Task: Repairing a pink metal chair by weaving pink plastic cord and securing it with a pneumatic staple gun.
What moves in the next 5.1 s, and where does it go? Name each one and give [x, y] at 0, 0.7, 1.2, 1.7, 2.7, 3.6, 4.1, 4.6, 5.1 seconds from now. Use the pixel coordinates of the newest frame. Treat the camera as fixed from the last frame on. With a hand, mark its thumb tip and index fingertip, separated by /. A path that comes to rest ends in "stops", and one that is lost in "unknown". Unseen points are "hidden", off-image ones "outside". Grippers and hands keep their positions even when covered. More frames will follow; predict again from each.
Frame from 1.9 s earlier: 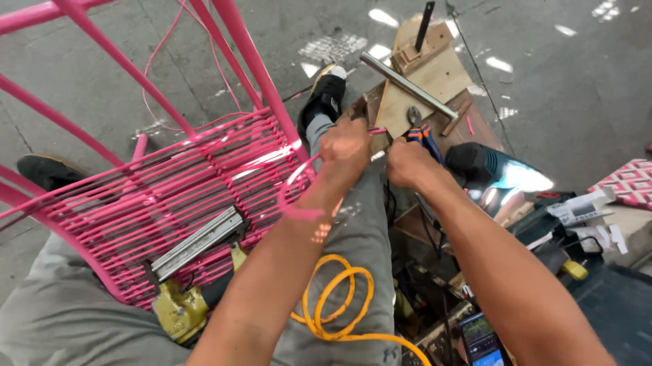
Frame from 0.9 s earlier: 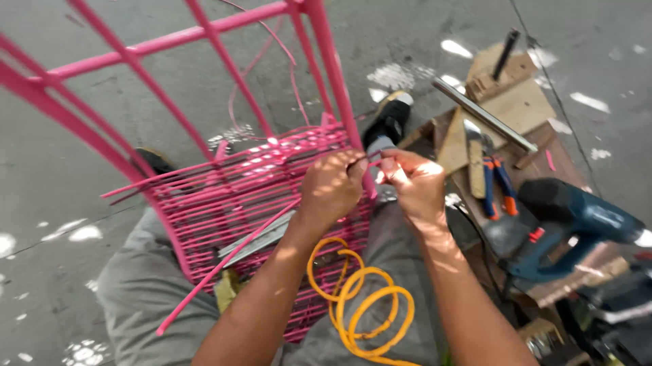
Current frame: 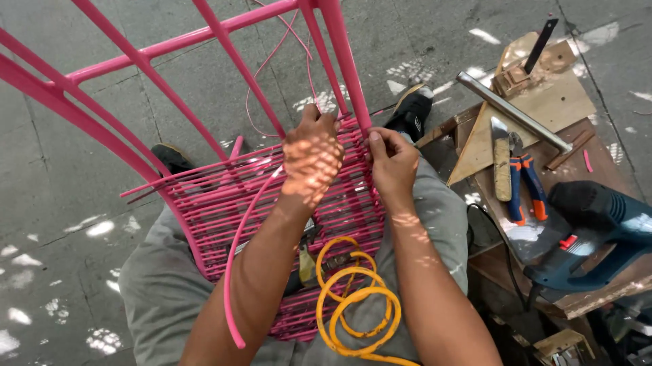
pink plastic cord strip: [255, 200] [295, 223] [301, 205] [333, 203] [342, 202] [349, 209] [353, 213] [269, 239] [233, 214]
knife with tan handle: [501, 159] [482, 152] [496, 165] [484, 148] [455, 178] [459, 173] [459, 176] [506, 148] [474, 148]
left hand: [338, 124]/[333, 129] [398, 152]/[394, 150] [437, 179]/[436, 176] [435, 164]/[428, 164] [435, 167]/[429, 164] [441, 165]/[438, 166] [444, 165]/[438, 165] [353, 161]/[352, 158] [332, 125]/[331, 123]
right hand: [374, 133]/[369, 132] [465, 171]/[482, 159] [451, 175]/[437, 183] [482, 178]/[491, 153] [454, 188]/[457, 181] [475, 195]/[477, 199] [467, 192]/[474, 194] [499, 161]/[511, 166] [460, 150]/[469, 139]

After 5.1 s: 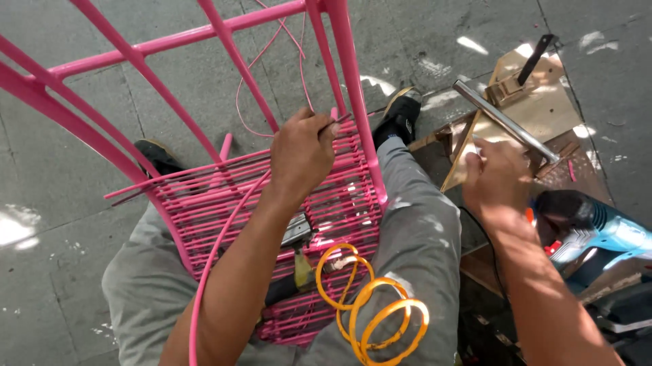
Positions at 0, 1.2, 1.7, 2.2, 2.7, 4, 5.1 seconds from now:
pink plastic cord strip: [234, 213] [242, 218] [242, 198] [243, 192] [220, 178] [218, 179] [217, 173]
knife with tan handle: [477, 153] [489, 176] stops
left hand: [336, 126]/[335, 123] [345, 140]/[343, 134] [339, 126]/[336, 125] [342, 127]/[334, 131] [339, 128]/[332, 127] [339, 125]/[333, 130] [332, 127]/[330, 125]
right hand: [462, 154]/[471, 144] [355, 137]/[353, 131] [382, 127]/[382, 123] [352, 121]/[361, 112] [392, 114]/[367, 113] [369, 119]/[365, 111] [380, 119]/[370, 112]

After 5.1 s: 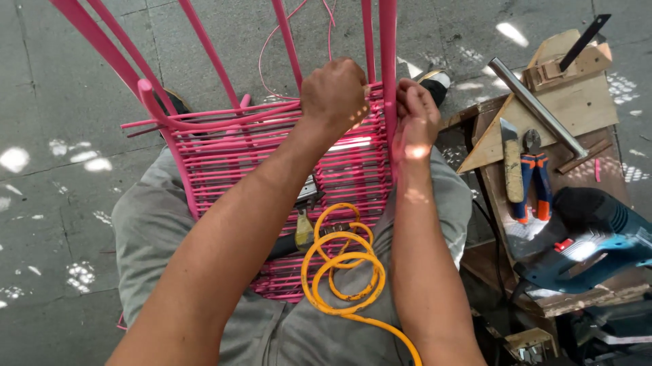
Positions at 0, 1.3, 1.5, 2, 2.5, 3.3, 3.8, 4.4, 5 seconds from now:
pink plastic cord strip: [239, 121] [227, 113] [224, 115] [218, 110] [217, 106] [217, 103] [216, 100] stops
right hand: [414, 88]/[404, 80] [379, 93]/[381, 85] [380, 91]/[382, 84] [379, 94]/[384, 86] [379, 93]/[382, 86] [376, 102]/[383, 88] [378, 110]/[380, 89] stops

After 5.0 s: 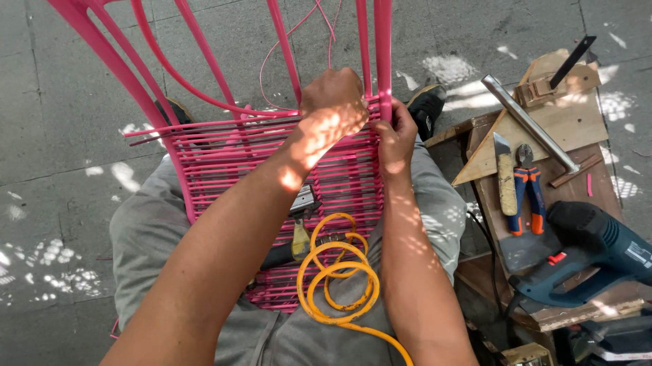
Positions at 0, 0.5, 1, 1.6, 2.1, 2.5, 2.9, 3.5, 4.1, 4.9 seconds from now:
pink metal chair with woven seat: [271, 124] [273, 124] [272, 123] [272, 122] [272, 122] [271, 124] [283, 132] [279, 129] [284, 128] [290, 122]
pink plastic cord strip: [219, 104] [222, 103] [223, 101] [224, 102] [224, 101] [225, 99] [233, 99] [235, 125] [254, 158] [262, 157]
coiled orange air hose: [339, 273] [339, 273] [339, 273] [339, 273] [339, 273] [339, 273] [377, 310] [374, 293] [371, 262] [371, 262]
left hand: [365, 106]/[357, 102] [368, 104]/[357, 97] [364, 106]/[357, 96] [365, 105]/[357, 93] [359, 98]/[355, 98] [358, 99]/[362, 97] [380, 105]/[371, 109] [380, 100]/[370, 106] [376, 104]/[372, 100] [376, 103]/[367, 101]
right hand: [376, 123]/[377, 102] [374, 113]/[378, 99] [369, 111]/[376, 98] [371, 112]/[377, 100] [373, 116]/[377, 100] [394, 132]/[404, 112] [267, 318]/[258, 294] [278, 269]/[274, 243] [384, 101]/[400, 94] [392, 96]/[396, 92]

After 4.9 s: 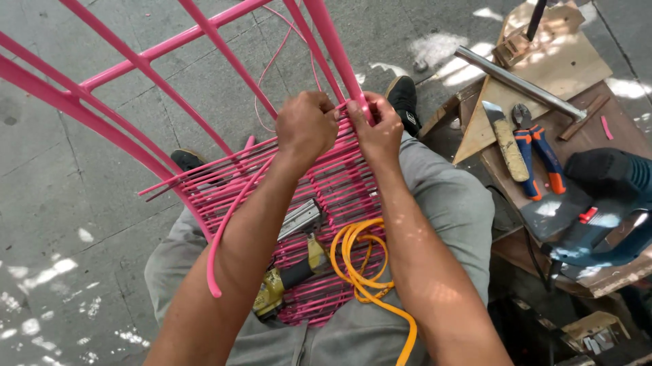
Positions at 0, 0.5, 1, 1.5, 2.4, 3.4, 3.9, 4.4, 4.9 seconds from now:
pink plastic cord strip: [244, 191] [240, 191] [246, 189] [250, 183] [236, 201] [241, 198] stops
yellow pneumatic staple gun: [286, 264] [286, 264] [287, 273] [395, 283] [392, 155] [383, 154] stops
coiled orange air hose: [363, 264] [363, 264] [359, 302] [510, 360] [396, 314] stops
left hand: [338, 112]/[330, 112] [338, 113]/[335, 114] [343, 115]/[342, 115] [337, 111]/[337, 118] [328, 120]/[326, 121] [318, 111]/[317, 121] [326, 123]/[318, 120] [319, 110]/[315, 120] [319, 111]/[319, 115]
right hand: [353, 101]/[358, 95] [375, 134]/[380, 130] [288, 291]/[273, 272] [395, 305]/[377, 269] [370, 173]/[368, 158] [366, 175]/[361, 157] stops

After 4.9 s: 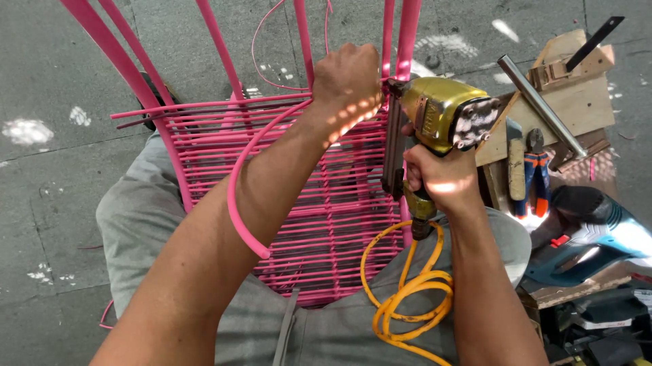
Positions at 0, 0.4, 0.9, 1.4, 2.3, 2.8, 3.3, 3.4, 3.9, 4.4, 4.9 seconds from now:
pink metal chair with woven seat: [278, 107] [280, 109] [280, 108] [280, 108] [282, 106] [289, 105] [298, 108] [298, 108] [298, 108] [290, 110] [290, 112]
pink plastic cord strip: [253, 143] [255, 147] [256, 147] [257, 145] [257, 144] [270, 132] [243, 146] [240, 132] [227, 118] [230, 114] [238, 112]
yellow pneumatic staple gun: [431, 135] [432, 136] [433, 134] [432, 132] [431, 135] [459, 194] [493, 192] [489, 193] [472, 193] [443, 199] [357, 164]
coiled orange air hose: [411, 295] [411, 296] [413, 296] [411, 295] [409, 298] [389, 334] [421, 342] [420, 342] [412, 341] [392, 337] [343, 322]
left hand: [363, 75]/[361, 79] [370, 67]/[363, 81] [370, 81]/[367, 74] [368, 78]/[365, 77] [378, 70]/[372, 71] [389, 85]/[377, 79] [343, 102]/[338, 101] [331, 100]/[327, 99] [310, 98]/[310, 102] [304, 94]/[301, 101] [295, 96]/[294, 101]
right hand: [408, 154]/[406, 133] [409, 154]/[407, 133] [410, 153]/[409, 132] [409, 151]/[407, 130] [405, 146]/[407, 137] [442, 203]/[441, 192] [476, 203]/[474, 166] [471, 203]/[467, 175] [460, 205]/[460, 165] [424, 209]/[427, 170] [332, 171]/[339, 174]

